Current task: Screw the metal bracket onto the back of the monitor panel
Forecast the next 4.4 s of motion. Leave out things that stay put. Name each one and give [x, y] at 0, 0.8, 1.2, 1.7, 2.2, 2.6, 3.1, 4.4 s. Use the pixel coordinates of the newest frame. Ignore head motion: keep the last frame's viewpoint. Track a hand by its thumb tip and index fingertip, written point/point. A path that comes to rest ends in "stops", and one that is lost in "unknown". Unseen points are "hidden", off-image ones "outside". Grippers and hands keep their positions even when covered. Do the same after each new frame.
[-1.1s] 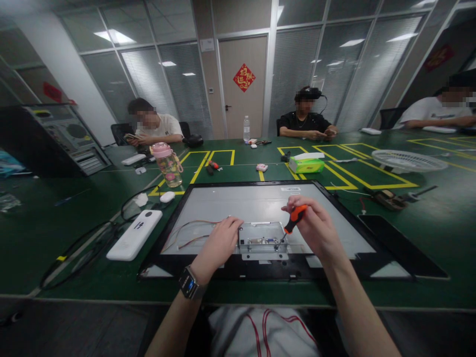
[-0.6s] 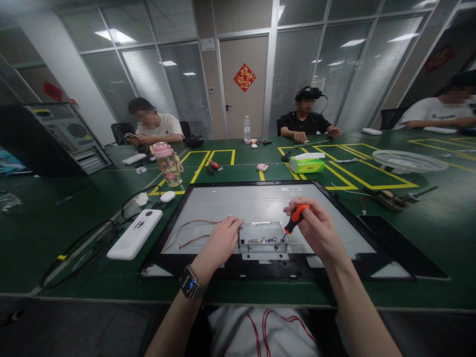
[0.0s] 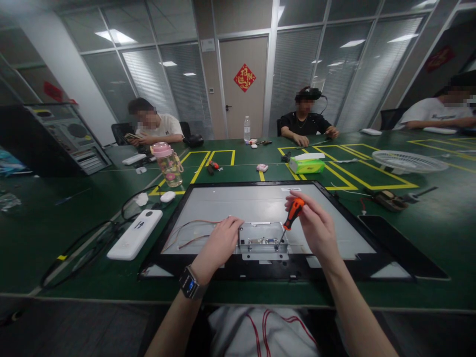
right hand: [301, 206]/[293, 195] [305, 205]/[296, 200] [304, 209]/[300, 207] [308, 205]/[298, 208] [307, 204]/[295, 203] stops

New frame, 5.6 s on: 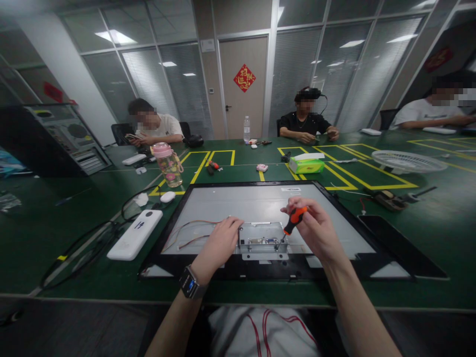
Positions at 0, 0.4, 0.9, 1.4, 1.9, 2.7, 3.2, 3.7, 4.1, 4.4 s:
right hand: [303, 211]/[297, 208] [304, 210]/[298, 210] [305, 208]/[295, 203] [299, 209]/[294, 200] [297, 211]/[296, 202] [304, 207]/[295, 202] [297, 211]/[293, 204] [291, 213]/[288, 207] [302, 205]/[292, 202] [301, 209]/[296, 207]

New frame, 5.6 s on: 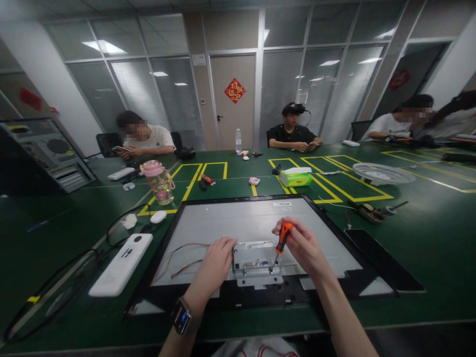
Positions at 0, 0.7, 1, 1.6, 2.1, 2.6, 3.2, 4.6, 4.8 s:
right hand: [291, 228]/[282, 222] [293, 234]/[286, 231] [291, 233]/[284, 229] [289, 235]/[283, 231] [294, 230]/[282, 223] [289, 229]/[281, 221] [286, 233]/[279, 228] [288, 233]/[278, 231] [288, 230]/[277, 225]

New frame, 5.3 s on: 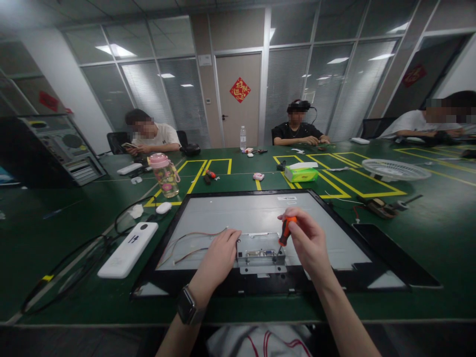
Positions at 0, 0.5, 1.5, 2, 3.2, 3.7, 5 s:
orange and black screwdriver: [286, 233] [286, 236] [288, 233] [288, 233] [290, 234] [287, 233] [294, 228]
right hand: [290, 222]/[286, 217] [294, 222]/[285, 223] [293, 221]/[290, 217] [293, 223]/[292, 216] [294, 224]/[297, 219] [295, 222]/[289, 213] [295, 219]/[301, 205]

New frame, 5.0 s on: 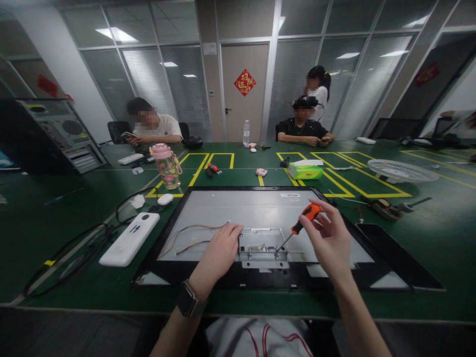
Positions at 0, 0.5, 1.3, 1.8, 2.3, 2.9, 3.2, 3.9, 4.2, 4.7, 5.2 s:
orange and black screwdriver: [300, 225] [280, 233] [275, 234] [258, 237] [259, 227] [265, 232] [262, 232] [267, 234] [265, 232] [267, 234] [265, 231]
right hand: [302, 216]/[308, 202] [285, 225]/[293, 213] [279, 229]/[285, 216] [263, 238]/[251, 224] [258, 216]/[254, 210] [268, 216]/[260, 220] [268, 216]/[260, 218] [277, 222]/[267, 219] [274, 219]/[263, 214] [274, 223]/[266, 219] [274, 220]/[264, 214]

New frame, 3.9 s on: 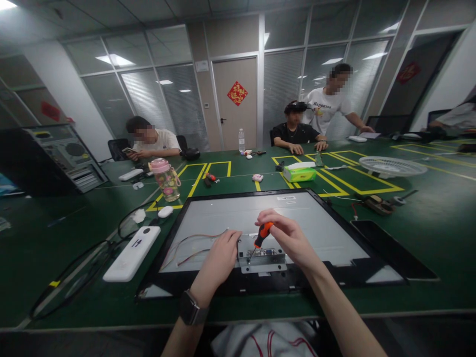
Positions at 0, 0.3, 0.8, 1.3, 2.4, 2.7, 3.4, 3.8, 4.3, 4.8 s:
right hand: [269, 225]/[260, 222] [266, 222]/[256, 218] [267, 226]/[258, 223] [267, 223]/[257, 218] [269, 221]/[259, 207] [268, 222]/[260, 213] [268, 224]/[261, 218] [269, 224]/[260, 221] [269, 223]/[259, 218] [269, 227]/[261, 224]

